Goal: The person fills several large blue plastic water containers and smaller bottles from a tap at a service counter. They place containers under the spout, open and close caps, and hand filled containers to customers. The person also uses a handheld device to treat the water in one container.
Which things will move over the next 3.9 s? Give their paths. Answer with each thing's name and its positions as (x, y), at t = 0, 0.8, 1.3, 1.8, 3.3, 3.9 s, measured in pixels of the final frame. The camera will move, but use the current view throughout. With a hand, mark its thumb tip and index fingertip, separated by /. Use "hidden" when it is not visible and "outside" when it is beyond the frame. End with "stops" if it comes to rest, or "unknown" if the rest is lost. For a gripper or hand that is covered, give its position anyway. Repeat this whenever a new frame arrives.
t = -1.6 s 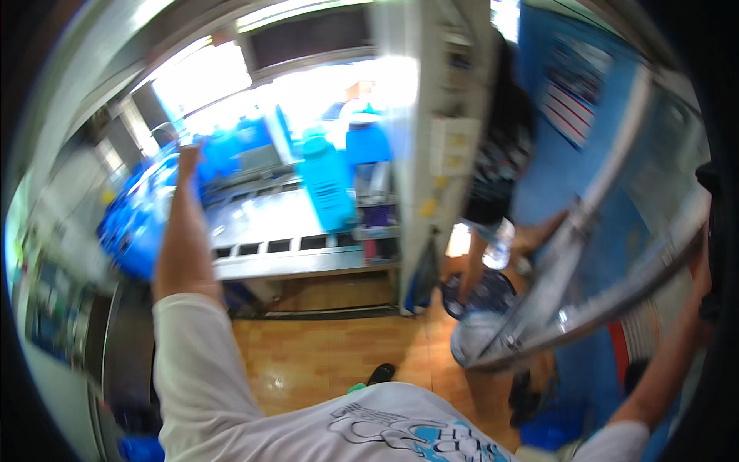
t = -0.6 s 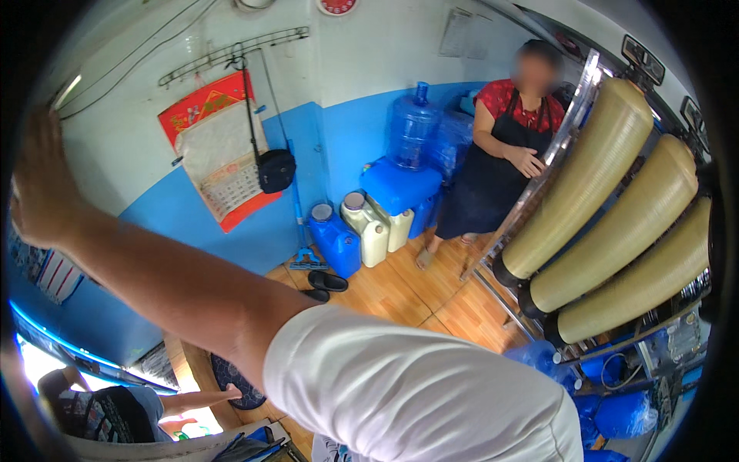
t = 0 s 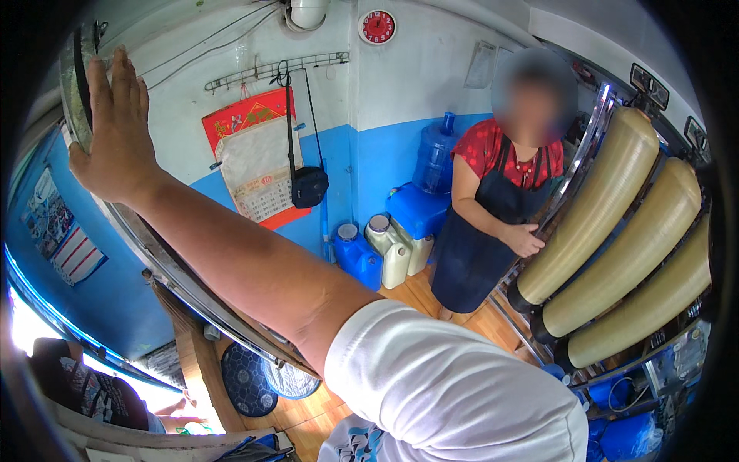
metal-framed glass door: (173, 277) hidden hidden (133, 394) hidden hidden
left hand: (254, 289)/(242, 278) outside outside outside unknown

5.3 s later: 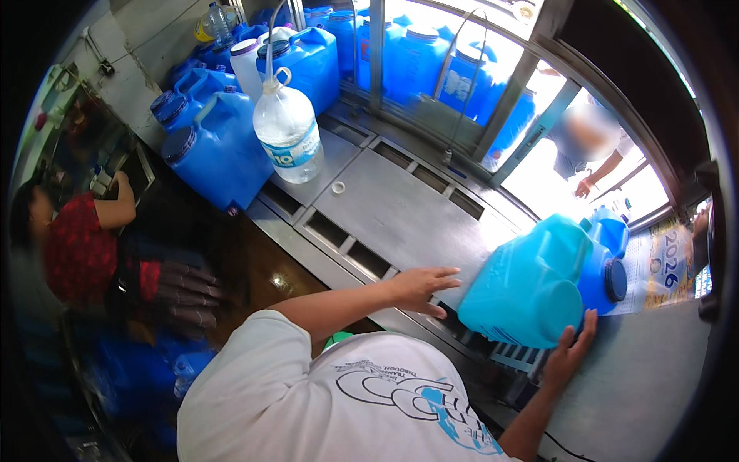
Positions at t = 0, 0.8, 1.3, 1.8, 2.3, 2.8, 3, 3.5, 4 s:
left hand: (438, 315)/(459, 282) (222, 129)/(200, 111) (218, 128)/(200, 113) (291, 161)/(291, 142) (360, 149)/(350, 128) (380, 129)/(363, 112) (382, 134)/(368, 115) (377, 141)/(370, 121) (345, 209)/(348, 192)
right hand: (571, 326)/(589, 312) (581, 276)/(597, 273) (571, 270)/(591, 267) (579, 190)/(587, 177) (558, 215)/(564, 211) (589, 240)/(595, 238) (584, 236)/(591, 237) (587, 235)/(593, 239) (589, 228)/(594, 233)

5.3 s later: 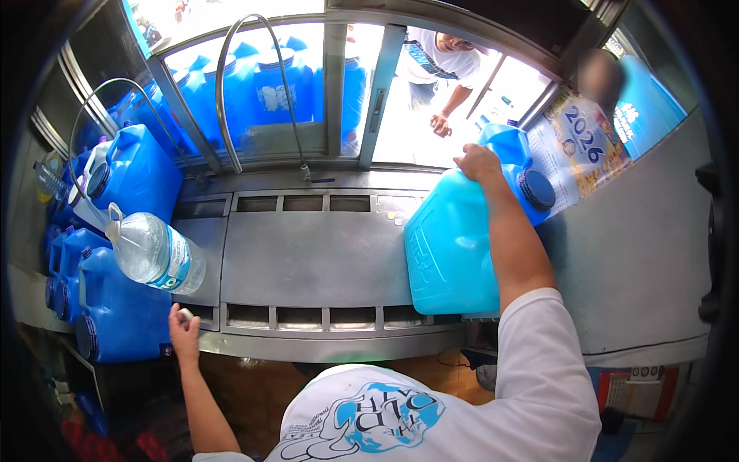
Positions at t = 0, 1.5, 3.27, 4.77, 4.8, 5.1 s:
white bottle cap: (186, 315) hidden (84, 312) stops
left hand: (195, 319)/(177, 305) (79, 277)/(76, 272) (86, 310)/(78, 305) (78, 313)/(75, 310) stops
right hand: (459, 159)/(467, 152) (391, 362)/(390, 361) (290, 296)/(285, 291) (217, 192)/(222, 178) (217, 191)/(222, 177) (213, 190)/(215, 174)

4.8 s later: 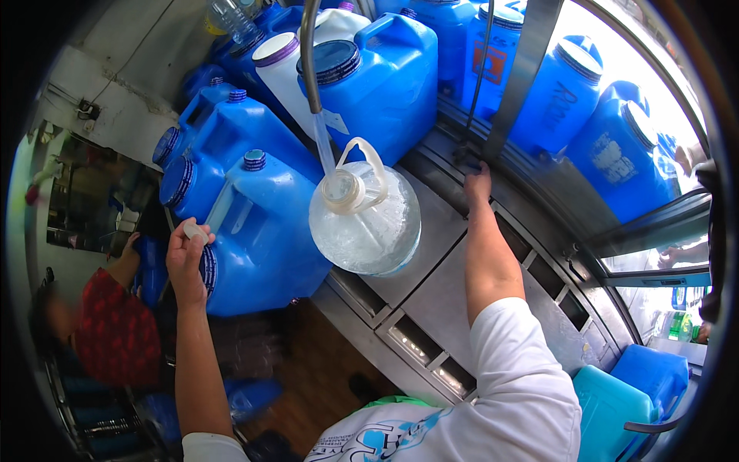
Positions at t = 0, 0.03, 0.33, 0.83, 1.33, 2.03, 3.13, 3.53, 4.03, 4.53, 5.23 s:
white bottle cap: (195, 232) (196, 233) (195, 228) (198, 228) (198, 229) (198, 229) (199, 229) (196, 230) (195, 225) (197, 224) (239, 221)
left hand: (196, 237)/(192, 221) (197, 236)/(193, 219) (197, 235)/(192, 217) (198, 233)/(195, 216) (201, 235)/(195, 218) (202, 235)/(197, 219) (202, 234)/(197, 219) (200, 235)/(195, 219) (200, 234)/(195, 216) (201, 232)/(197, 216) (252, 230)/(229, 206)

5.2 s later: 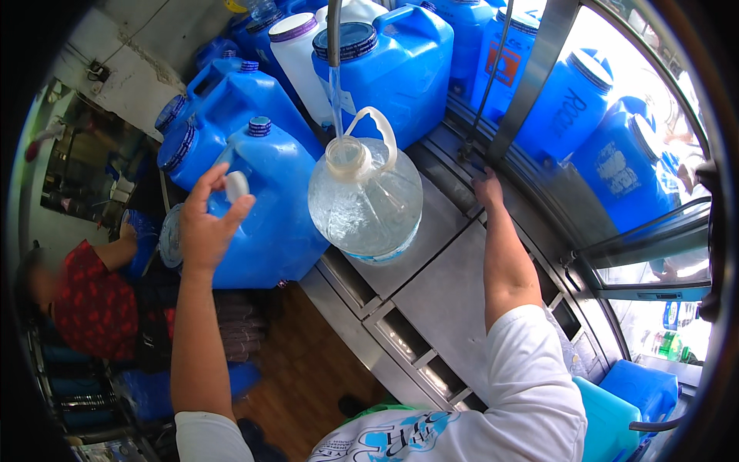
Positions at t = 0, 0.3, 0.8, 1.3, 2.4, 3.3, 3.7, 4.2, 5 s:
large clear bottle with handle: (365, 199) (365, 199) (365, 199) (365, 199) (365, 199) (375, 206) (399, 211) (508, 313) (568, 362)
white bottle cap: (237, 186) (289, 166) (299, 151) (304, 146) (359, 149) (380, 126) hidden hidden hidden
left hand: (249, 197)/(228, 169) (298, 182)/(285, 162) (304, 167)/(293, 149) (308, 161)/(297, 144) (362, 167)/(357, 141) (340, 227)/(352, 219) (363, 207)/(379, 208) (462, 261)/(471, 267) (522, 382)/(511, 325)
right hand: (473, 180)/(488, 167) (471, 181)/(487, 167) (473, 182)/(488, 167) (474, 185)/(488, 168) (488, 276)/(496, 255) (344, 177)/(366, 158) (375, 197)/(406, 180) (538, 336)/(566, 313) (607, 360)/(616, 357)

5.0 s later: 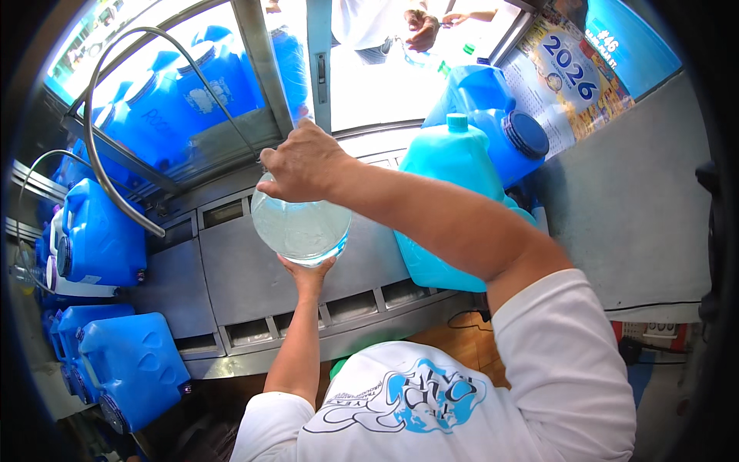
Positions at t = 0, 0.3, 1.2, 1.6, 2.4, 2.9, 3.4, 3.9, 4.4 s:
large clear bottle with handle: (300, 216) (312, 205) (358, 122) (364, 100) (368, 66) (366, 57) stops
left hand: (336, 257)/(279, 246) (348, 248)/(292, 237) (375, 176)/(326, 153) (385, 149)/(332, 142) (373, 151)/(364, 131) (367, 201)/(365, 194) (376, 203)/(374, 197) (355, 195)/(350, 191) (359, 214)/(356, 209)
right hand: (265, 190)/(287, 170) (281, 187)/(300, 161) (360, 83)/(361, 66) (379, 72)/(379, 50) (382, 84)/(379, 66) (381, 101)/(376, 85) (385, 98)/(376, 81) (386, 101)/(378, 83) (365, 92)/(350, 69)

